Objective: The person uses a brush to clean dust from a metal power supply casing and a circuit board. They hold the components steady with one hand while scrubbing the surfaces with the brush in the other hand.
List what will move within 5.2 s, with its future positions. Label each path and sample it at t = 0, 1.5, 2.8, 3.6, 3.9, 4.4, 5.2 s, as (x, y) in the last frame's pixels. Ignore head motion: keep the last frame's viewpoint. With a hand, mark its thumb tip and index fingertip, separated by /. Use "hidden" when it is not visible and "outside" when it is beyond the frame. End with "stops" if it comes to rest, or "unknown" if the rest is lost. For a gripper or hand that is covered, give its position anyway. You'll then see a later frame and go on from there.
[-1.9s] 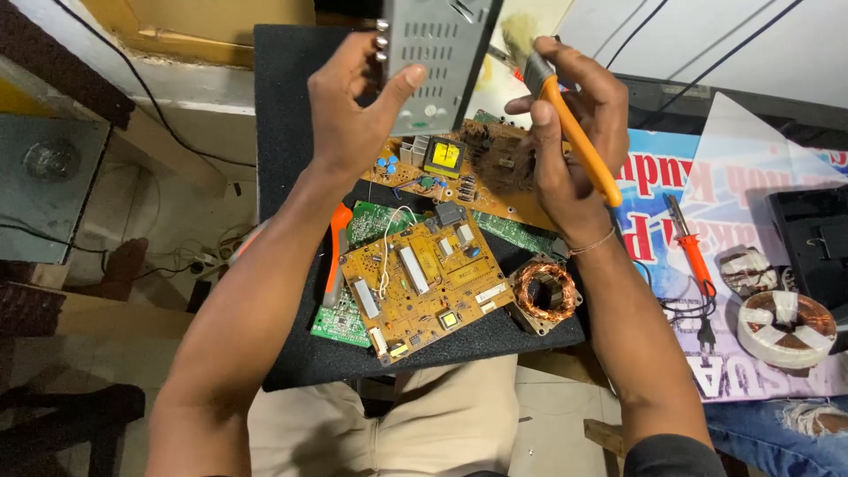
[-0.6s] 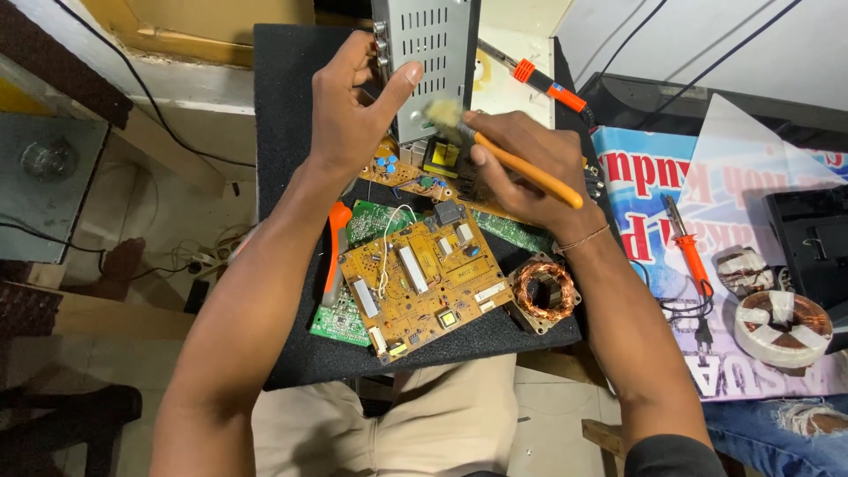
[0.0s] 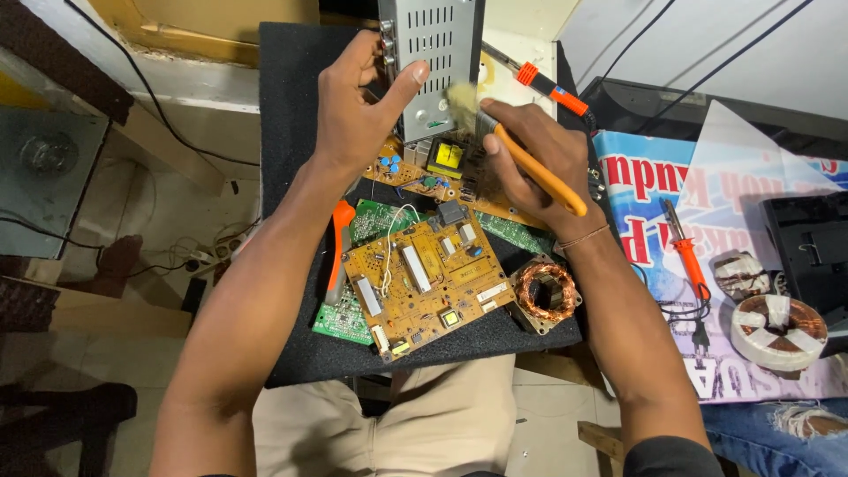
vented silver metal casing: (436, 64) (402, 49) (326, 43) (328, 45) (332, 44) (326, 52) (326, 52)
orange-handled paintbrush: (514, 150) (551, 124) (550, 126) (545, 130) (541, 130) (540, 130) (536, 138)
left hand: (422, 73)/(411, 42) (361, 31)/(365, 46) (331, 66)/(272, 47) (363, 77)/(290, 37) (362, 78)/(298, 33) (403, 60)/(377, 6) (459, 162)/(447, 112)
right hand: (492, 134)/(486, 110) (530, 104)/(533, 74) (528, 103)/(526, 79) (520, 107)/(517, 84) (517, 108)/(514, 86) (516, 109)/(511, 88) (501, 119)/(495, 131)

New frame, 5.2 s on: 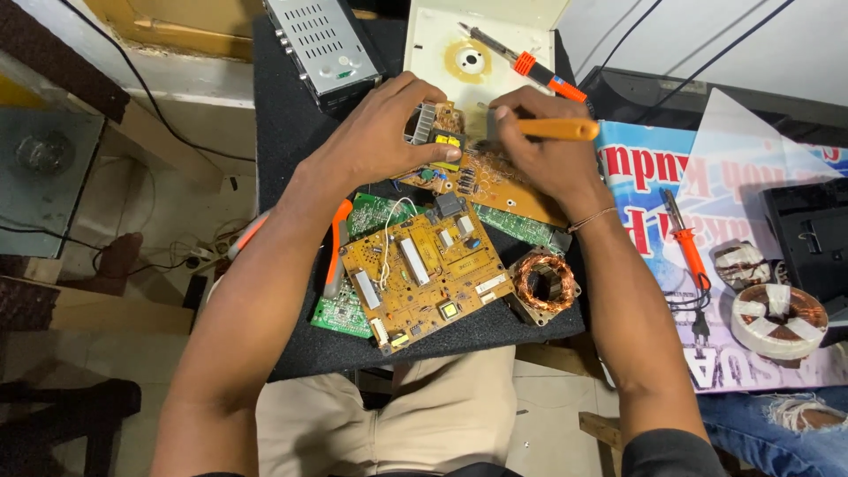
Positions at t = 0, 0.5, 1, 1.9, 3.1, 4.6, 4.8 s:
orange-handled paintbrush: (534, 129) (559, 111) (559, 121) (556, 122) (560, 112) (567, 128) (545, 121)
right hand: (498, 110)/(492, 122) (535, 93)/(531, 106) (521, 97)/(542, 126) (512, 100)/(542, 141) (531, 81)/(545, 131) (534, 96)/(551, 143) (511, 100)/(533, 149)

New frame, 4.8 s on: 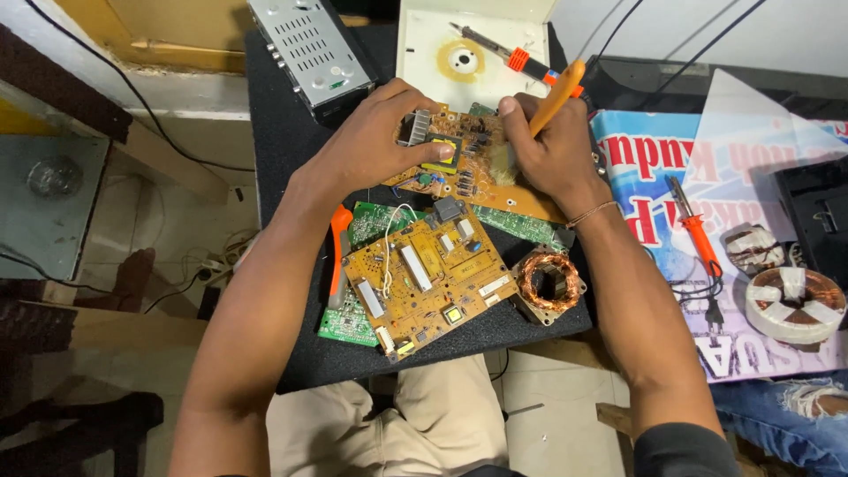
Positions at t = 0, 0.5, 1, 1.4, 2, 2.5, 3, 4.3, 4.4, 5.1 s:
orange-handled paintbrush: (539, 119) (542, 129) (544, 124) (545, 131) (537, 134) stops
right hand: (503, 100)/(529, 148) (508, 103)/(526, 147) (504, 100)/(529, 148) (508, 109)/(522, 148) (498, 105)/(526, 147) (489, 110)/(523, 149) (488, 112)/(519, 150) stops

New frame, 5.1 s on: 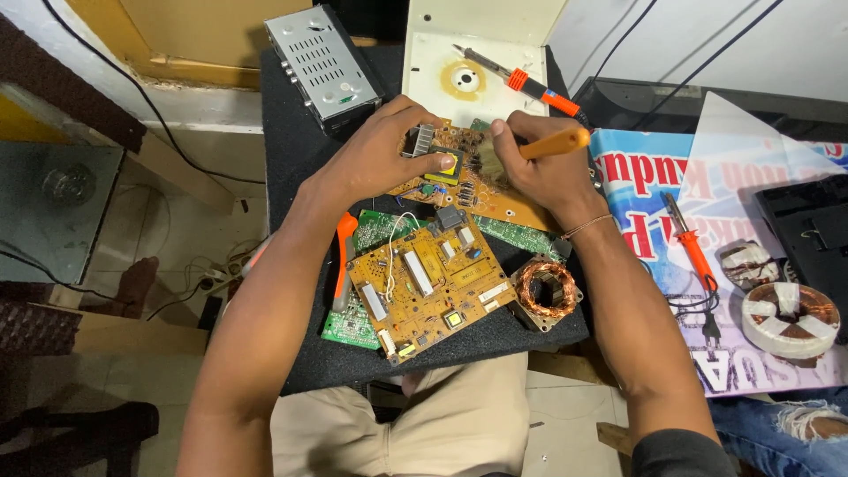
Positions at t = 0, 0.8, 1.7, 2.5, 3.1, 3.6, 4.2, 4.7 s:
orange-handled paintbrush: (534, 150) (524, 154) (521, 158) (519, 157) (516, 160) (514, 163) (505, 167) (501, 170)
right hand: (492, 124)/(515, 164) (483, 129)/(512, 160) (479, 133)/(507, 161) (479, 133)/(503, 164) (476, 136)/(500, 162) (475, 138)/(495, 161) (470, 145)/(501, 168) (468, 149)/(490, 165)

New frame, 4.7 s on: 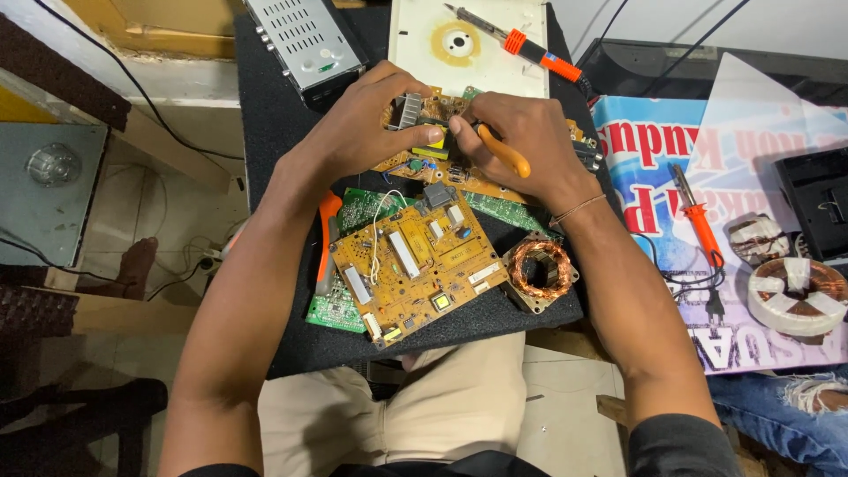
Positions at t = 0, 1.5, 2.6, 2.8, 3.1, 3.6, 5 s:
orange-handled paintbrush: (492, 143) (480, 156) (486, 153) (494, 153) (501, 144) stops

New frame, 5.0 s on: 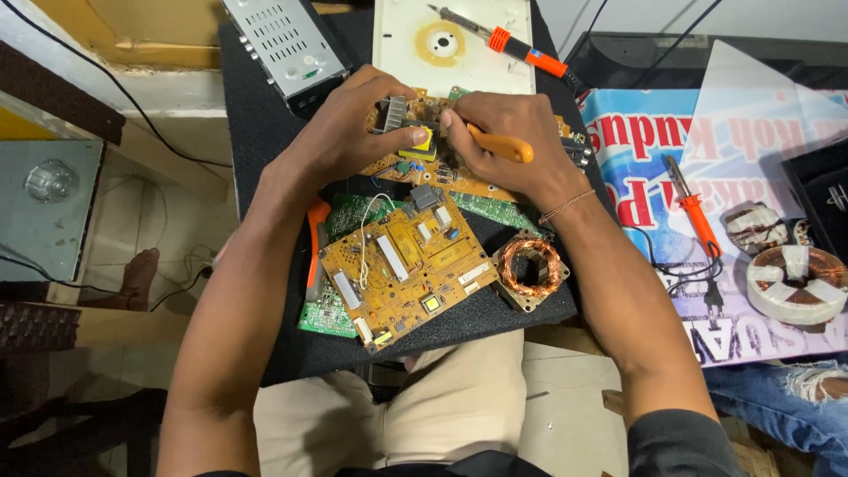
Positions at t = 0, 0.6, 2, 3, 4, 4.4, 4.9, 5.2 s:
orange-handled paintbrush: (485, 140) (486, 142) (485, 143) (477, 149) (469, 153) stops
right hand: (447, 112)/(473, 143) (451, 111)/(470, 145) (447, 114)/(469, 145) (437, 125)/(456, 138) (437, 130)/(457, 141) stops

